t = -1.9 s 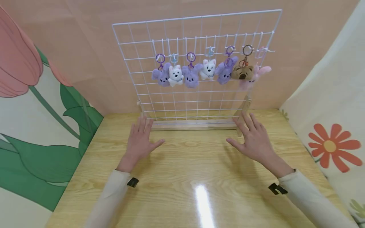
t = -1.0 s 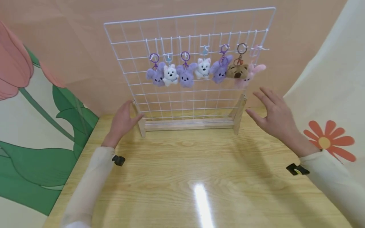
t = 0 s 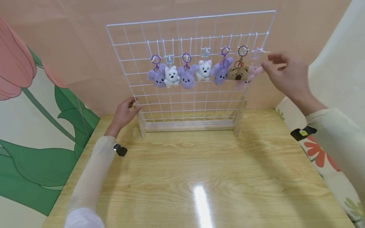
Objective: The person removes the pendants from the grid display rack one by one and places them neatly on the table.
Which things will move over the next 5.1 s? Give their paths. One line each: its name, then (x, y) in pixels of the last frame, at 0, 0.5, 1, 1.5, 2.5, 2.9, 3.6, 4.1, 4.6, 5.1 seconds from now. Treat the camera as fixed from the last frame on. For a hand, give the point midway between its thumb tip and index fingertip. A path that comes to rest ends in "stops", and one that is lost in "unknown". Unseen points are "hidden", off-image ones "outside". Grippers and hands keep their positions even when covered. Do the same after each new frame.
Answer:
pink plush bunny keychain: (248, 79) (248, 78) (248, 78) (250, 77) (260, 83) (260, 102) (260, 127) (257, 140) (256, 154) (251, 156)
right hand: (272, 60) (266, 54) (266, 52) (269, 51) (279, 55) (278, 77) (277, 111) (273, 128) (271, 142) (263, 142)

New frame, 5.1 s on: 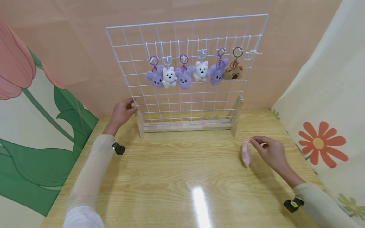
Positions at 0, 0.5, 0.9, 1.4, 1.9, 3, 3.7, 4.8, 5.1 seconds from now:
pink plush bunny keychain: (246, 154) (241, 154) (238, 155) stops
right hand: (258, 141) (248, 139) (241, 142) (239, 142) (242, 136) (254, 80) (250, 58) (247, 54) (250, 54)

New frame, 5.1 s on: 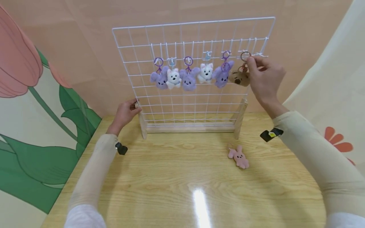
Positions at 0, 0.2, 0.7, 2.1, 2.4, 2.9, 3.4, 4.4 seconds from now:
brown plush capybara keychain: (240, 77) (241, 79) (243, 89) (230, 127) (228, 138) (226, 150) (228, 159) (223, 165)
right hand: (255, 57) (257, 58) (260, 69) (245, 116) (243, 126) (240, 141) (242, 152) (234, 158)

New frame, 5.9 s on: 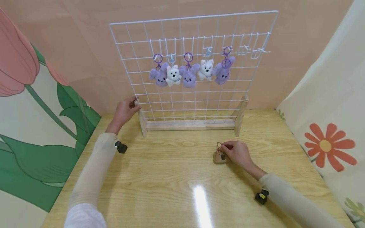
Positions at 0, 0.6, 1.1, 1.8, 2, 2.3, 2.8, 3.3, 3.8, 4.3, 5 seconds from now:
right hand: (228, 147) (229, 145) (236, 125) (237, 87) (239, 77) (240, 63) (238, 56) (235, 54) (235, 54) (235, 52) (238, 53)

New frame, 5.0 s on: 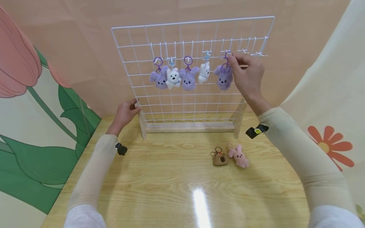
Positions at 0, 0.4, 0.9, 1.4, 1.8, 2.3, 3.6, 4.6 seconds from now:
purple plush bunny keychain: (225, 77) (227, 81) (225, 92) (219, 104) (218, 114) (215, 128) (208, 156) (205, 163)
right hand: (236, 56) (239, 60) (236, 73) (230, 88) (227, 100) (225, 117) (215, 148) (211, 155)

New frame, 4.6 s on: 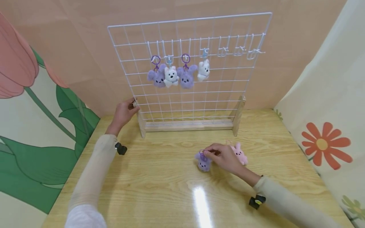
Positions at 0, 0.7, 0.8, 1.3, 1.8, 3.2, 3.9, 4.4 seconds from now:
right hand: (210, 153) (210, 147) (209, 147) (209, 148) (210, 145) (221, 78) (215, 60) (211, 57)

